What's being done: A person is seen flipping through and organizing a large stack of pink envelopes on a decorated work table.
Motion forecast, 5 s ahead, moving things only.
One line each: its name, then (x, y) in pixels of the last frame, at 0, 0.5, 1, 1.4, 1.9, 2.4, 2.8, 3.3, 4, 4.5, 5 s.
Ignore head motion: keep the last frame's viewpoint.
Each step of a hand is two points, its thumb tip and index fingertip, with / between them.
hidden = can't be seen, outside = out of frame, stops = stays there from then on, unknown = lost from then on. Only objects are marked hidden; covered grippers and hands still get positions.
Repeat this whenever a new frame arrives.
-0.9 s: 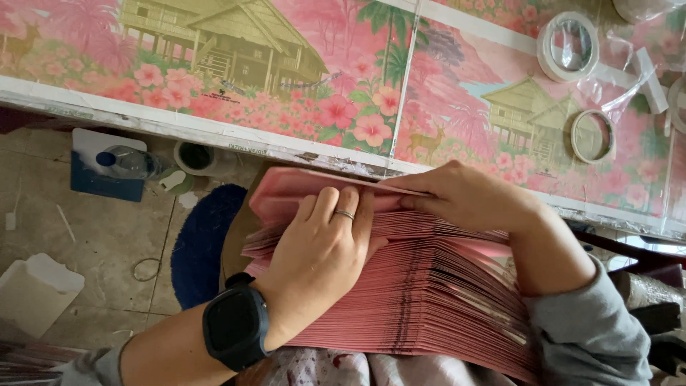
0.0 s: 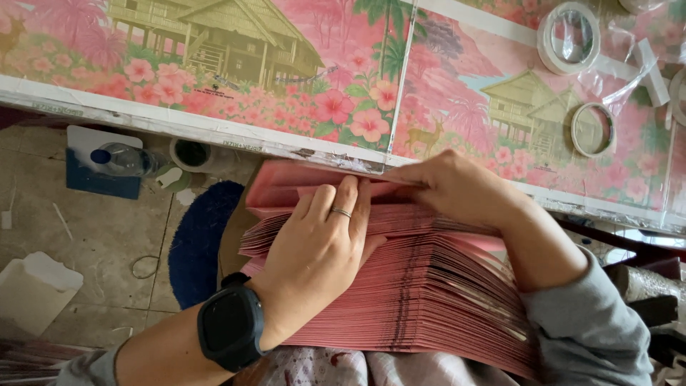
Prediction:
left hand: (383, 237)/(363, 190) (380, 239)/(363, 200) (378, 237)/(366, 216) (379, 232)/(363, 195) (380, 234)/(367, 199) (364, 242)/(363, 233) (377, 249)/(366, 214) (371, 241)/(363, 216) (383, 236)/(353, 180) (379, 240)/(359, 189) (377, 237)/(358, 175)
right hand: (409, 188)/(374, 179) (393, 178)/(380, 173) (384, 170)/(383, 146) (394, 174)/(381, 173) (397, 177)/(386, 177) (393, 166)/(392, 167) (390, 171)/(399, 170) (391, 175)/(396, 173) (395, 191)/(369, 180) (389, 176)/(386, 176) (399, 198)/(370, 190)

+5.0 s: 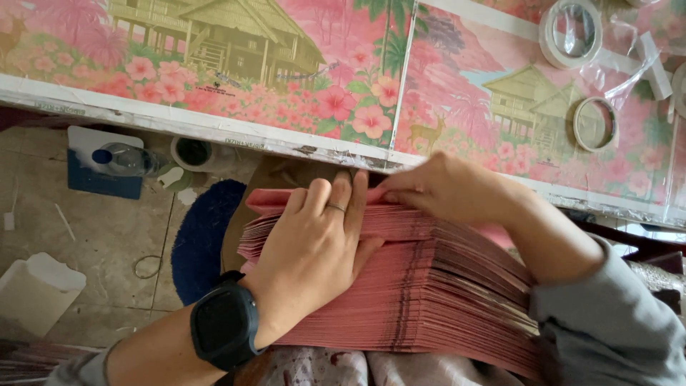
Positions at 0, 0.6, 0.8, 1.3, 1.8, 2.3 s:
stack of pink envelopes: (397, 273) (405, 269) (412, 262) (417, 235) (426, 203) (417, 217)
left hand: (382, 234)/(362, 172) (408, 228)/(385, 140) (445, 242)/(421, 81) (379, 292)/(399, 214) (400, 242)/(382, 148) (376, 244)/(364, 180)
right hand: (404, 195)/(374, 187) (388, 229)/(390, 155) (399, 226)/(399, 154) (404, 192)/(392, 166) (387, 227)/(391, 168) (383, 233)/(413, 193)

